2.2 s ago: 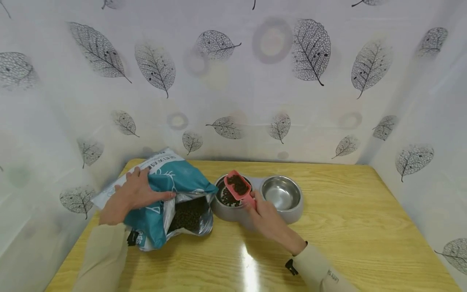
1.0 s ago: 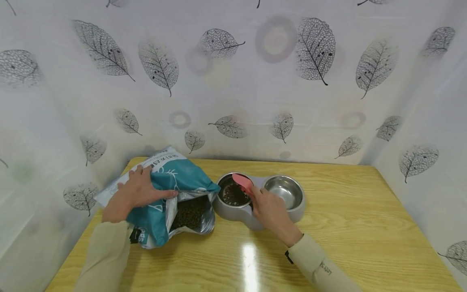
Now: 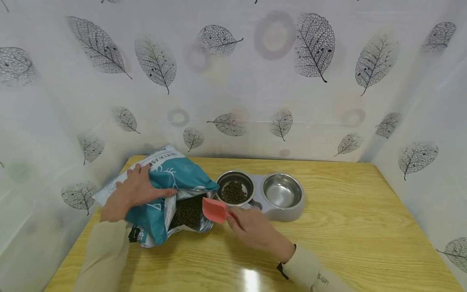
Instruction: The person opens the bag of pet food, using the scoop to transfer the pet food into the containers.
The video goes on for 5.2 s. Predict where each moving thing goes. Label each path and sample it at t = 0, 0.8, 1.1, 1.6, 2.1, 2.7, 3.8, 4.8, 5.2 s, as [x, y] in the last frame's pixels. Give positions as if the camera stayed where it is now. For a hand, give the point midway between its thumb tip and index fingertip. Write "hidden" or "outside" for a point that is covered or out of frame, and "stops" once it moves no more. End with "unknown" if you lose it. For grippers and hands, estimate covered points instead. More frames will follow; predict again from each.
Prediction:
pink plastic scoop: [217, 211] [202, 206] [203, 215] [203, 219] [204, 217] [203, 214] [237, 185] [244, 184] [240, 185]
right hand: [229, 220] [213, 221] [209, 222] [208, 225] [215, 226] [217, 223] [243, 196] [250, 199] [246, 200]

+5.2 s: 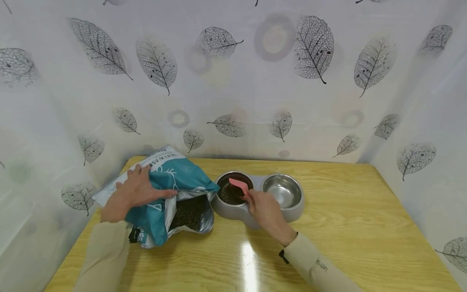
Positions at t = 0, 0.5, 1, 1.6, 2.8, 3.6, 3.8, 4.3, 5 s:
pink plastic scoop: [240, 186] [245, 184] [234, 195] [218, 215] [202, 221] [203, 220] [206, 214] [211, 209] [222, 197]
right hand: [247, 200] [253, 197] [245, 207] [234, 223] [213, 223] [219, 225] [223, 222] [228, 218] [235, 211]

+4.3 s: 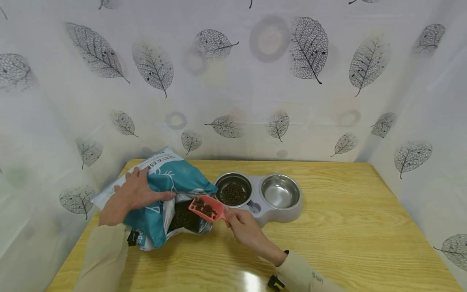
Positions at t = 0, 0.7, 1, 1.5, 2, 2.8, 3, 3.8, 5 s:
pink plastic scoop: [209, 210] [220, 198] [223, 194] [240, 187] [244, 189] [244, 185] [247, 183] [223, 205] [199, 221]
right hand: [227, 219] [233, 212] [236, 209] [248, 198] [251, 198] [252, 195] [254, 194] [236, 218] [208, 228]

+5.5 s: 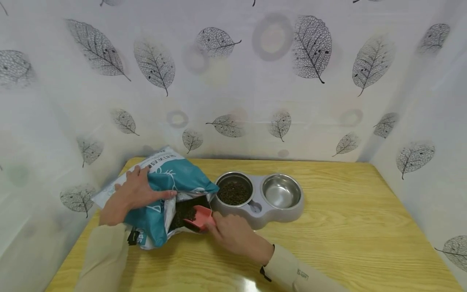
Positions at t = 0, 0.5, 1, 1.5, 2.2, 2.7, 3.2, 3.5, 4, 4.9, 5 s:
pink plastic scoop: [201, 218] [201, 214] [203, 207] [216, 196] [242, 187] [245, 181] [243, 181] [239, 185] [213, 214] [203, 217] [201, 220]
right hand: [212, 226] [214, 228] [216, 223] [225, 214] [247, 203] [252, 200] [251, 193] [245, 201] [225, 226] [210, 226] [210, 228]

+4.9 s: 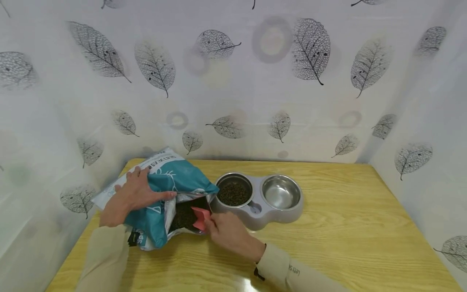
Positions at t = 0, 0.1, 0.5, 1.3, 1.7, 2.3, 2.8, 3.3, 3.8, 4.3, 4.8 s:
pink plastic scoop: [203, 218] [201, 221] [202, 220] [206, 211] [214, 201] [239, 186] [245, 185] [244, 184] [242, 185] stops
right hand: [210, 227] [210, 228] [208, 227] [221, 221] [228, 213] [248, 198] [255, 198] [252, 199] [250, 200] stops

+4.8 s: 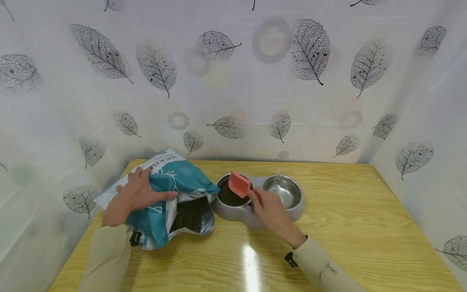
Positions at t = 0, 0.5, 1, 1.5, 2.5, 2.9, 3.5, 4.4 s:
pink plastic scoop: [241, 186] [225, 206] [209, 219] [203, 216] [201, 218] [200, 217] [203, 213] [218, 198]
right hand: [249, 201] [242, 216] [219, 226] [211, 225] [212, 225] [217, 224] [221, 220] [233, 209]

